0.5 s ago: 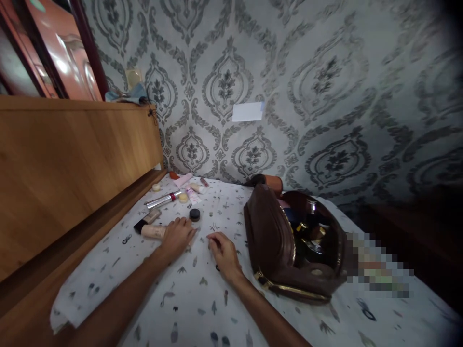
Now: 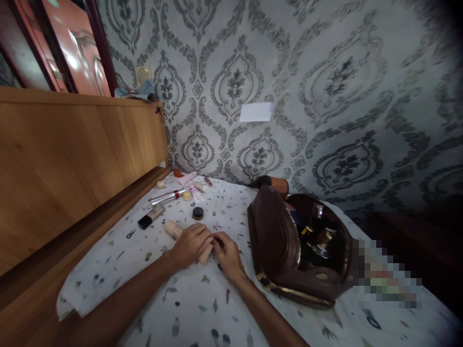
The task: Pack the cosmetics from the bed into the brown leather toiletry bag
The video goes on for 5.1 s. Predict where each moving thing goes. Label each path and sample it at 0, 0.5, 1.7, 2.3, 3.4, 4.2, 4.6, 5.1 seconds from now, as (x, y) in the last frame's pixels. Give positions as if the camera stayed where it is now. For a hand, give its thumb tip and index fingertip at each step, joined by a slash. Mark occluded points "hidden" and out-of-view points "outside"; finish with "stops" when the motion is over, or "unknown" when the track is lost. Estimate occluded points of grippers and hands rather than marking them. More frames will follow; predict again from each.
glass foundation bottle: (156, 213) hidden (212, 236) (222, 228) (216, 232) (216, 233) (214, 231) (214, 238)
black foundation bottle cap: (145, 222) hidden (200, 236) (188, 212) (201, 226) (202, 228) (199, 223) (203, 226)
left hand: (211, 237)/(208, 241) (165, 209)/(159, 210) (210, 241)/(212, 228) (194, 216)/(193, 209) (206, 234)/(206, 223) (206, 235)/(207, 224) (207, 229)/(203, 215) (213, 237)/(207, 217)
right hand: (214, 240)/(208, 239) (215, 242)/(208, 240) (221, 228)/(217, 229) (232, 224)/(230, 227) (225, 226)/(219, 229) (222, 228)/(219, 230) (215, 236)/(217, 231) (211, 240)/(212, 238)

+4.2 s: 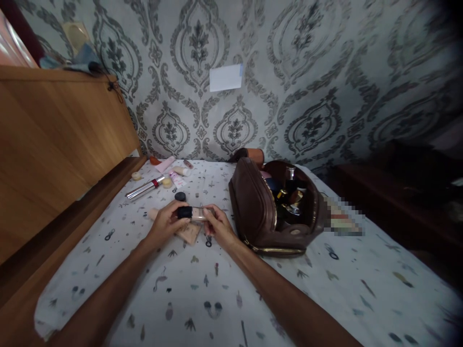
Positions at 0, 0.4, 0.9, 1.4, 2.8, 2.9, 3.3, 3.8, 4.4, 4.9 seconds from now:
glass foundation bottle: (201, 214) (199, 213) (200, 218) (200, 223) (370, 196) (361, 196) (328, 199) (300, 217) hidden hidden
black foundation bottle cap: (184, 212) (181, 208) (185, 211) (189, 207) (416, 172) (407, 176) (364, 186) (308, 210) (296, 220) (305, 220)
left hand: (189, 218)/(189, 207) (188, 213)/(183, 200) (194, 220)/(188, 201) (194, 216)/(192, 207) (292, 238)/(311, 231) (284, 244)/(311, 241) (288, 252)/(303, 247) (287, 248)/(300, 247) (289, 238)/(304, 232) (286, 226)/(299, 225)
right hand: (203, 209)/(202, 211) (197, 218)/(200, 212) (193, 223)/(195, 220) (201, 212)/(193, 229) (379, 191)/(359, 177) (371, 194)/(355, 181) (333, 204)/(327, 191) (302, 219)/(300, 216) (302, 229)/(299, 230) (325, 229)/(298, 220)

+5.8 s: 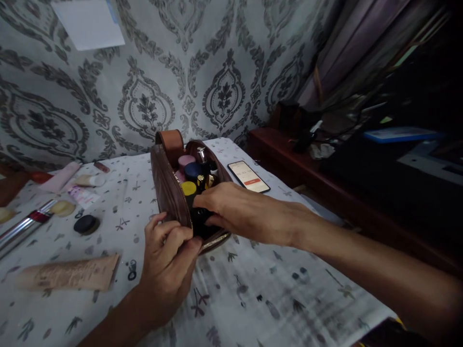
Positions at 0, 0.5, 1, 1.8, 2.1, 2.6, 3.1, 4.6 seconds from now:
black foundation bottle cap: (202, 218) (211, 220) (208, 217) (195, 216) stops
left hand: (192, 241)/(205, 245) (184, 247)/(196, 242) (180, 254)/(195, 247) (179, 258)/(195, 246) (173, 264)/(192, 247) (173, 262)/(192, 246) (166, 264)/(187, 246) (161, 267)/(184, 253)
right hand: (210, 219)/(204, 223) (219, 225)/(214, 230) (217, 221)/(217, 226) (201, 222)/(190, 218) (198, 224)/(189, 215) (194, 225)/(184, 219) (198, 230)/(188, 224) (199, 231)/(189, 221)

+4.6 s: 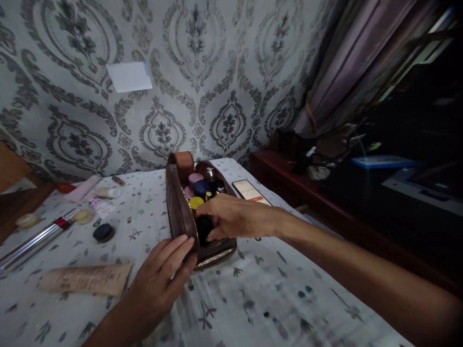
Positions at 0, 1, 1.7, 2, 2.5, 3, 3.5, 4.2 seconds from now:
black foundation bottle cap: (205, 226) (189, 234) hidden hidden hidden hidden hidden hidden
left hand: (177, 270)/(196, 258) (153, 287)/(171, 272) (150, 292)/(155, 281) (141, 280)/(147, 266) (109, 255)/(120, 253) (113, 261)/(116, 266) (121, 267)/(115, 272) (126, 267)/(115, 271)
right hand: (210, 239)/(201, 229) (196, 201)/(222, 224) unknown

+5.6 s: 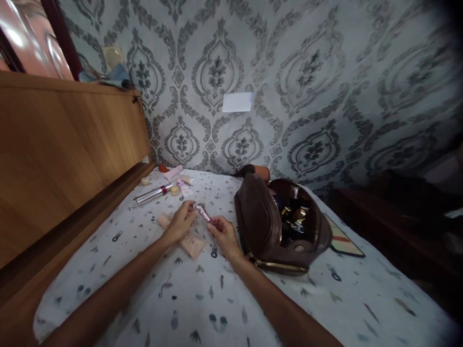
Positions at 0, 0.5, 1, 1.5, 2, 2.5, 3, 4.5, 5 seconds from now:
small pink lip gloss tube: (203, 213) (201, 216) (202, 214) (203, 213) (209, 209) (333, 215) (324, 226) hidden hidden
left hand: (197, 210)/(196, 204) (195, 209)/(196, 209) (195, 211)/(196, 207) (196, 212)/(197, 206) (200, 215)/(199, 206) (203, 217)/(201, 211) (204, 221)/(204, 214) (206, 225)/(206, 218) (205, 225)/(206, 218)
right hand: (207, 224)/(209, 223) (207, 223)/(208, 219) (210, 220)/(210, 218) (210, 221)/(213, 217) (217, 214)/(217, 207) (351, 214)/(342, 202) (330, 224)/(323, 217) (302, 226)/(286, 223) (298, 232)/(285, 225)

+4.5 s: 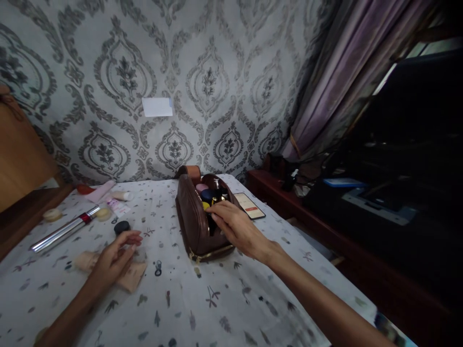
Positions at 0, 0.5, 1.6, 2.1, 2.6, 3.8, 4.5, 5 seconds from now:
left hand: (137, 245)/(140, 235) (138, 244)/(140, 236) (140, 257)/(143, 257) (133, 248)/(138, 252) (128, 244)/(132, 247) (126, 232)/(123, 225) (119, 225)/(119, 222) (83, 203)/(84, 201)
right hand: (214, 214)/(205, 215) (214, 220)/(205, 217) (140, 240)/(136, 243) (147, 238)/(141, 238) (146, 240)/(140, 240) stops

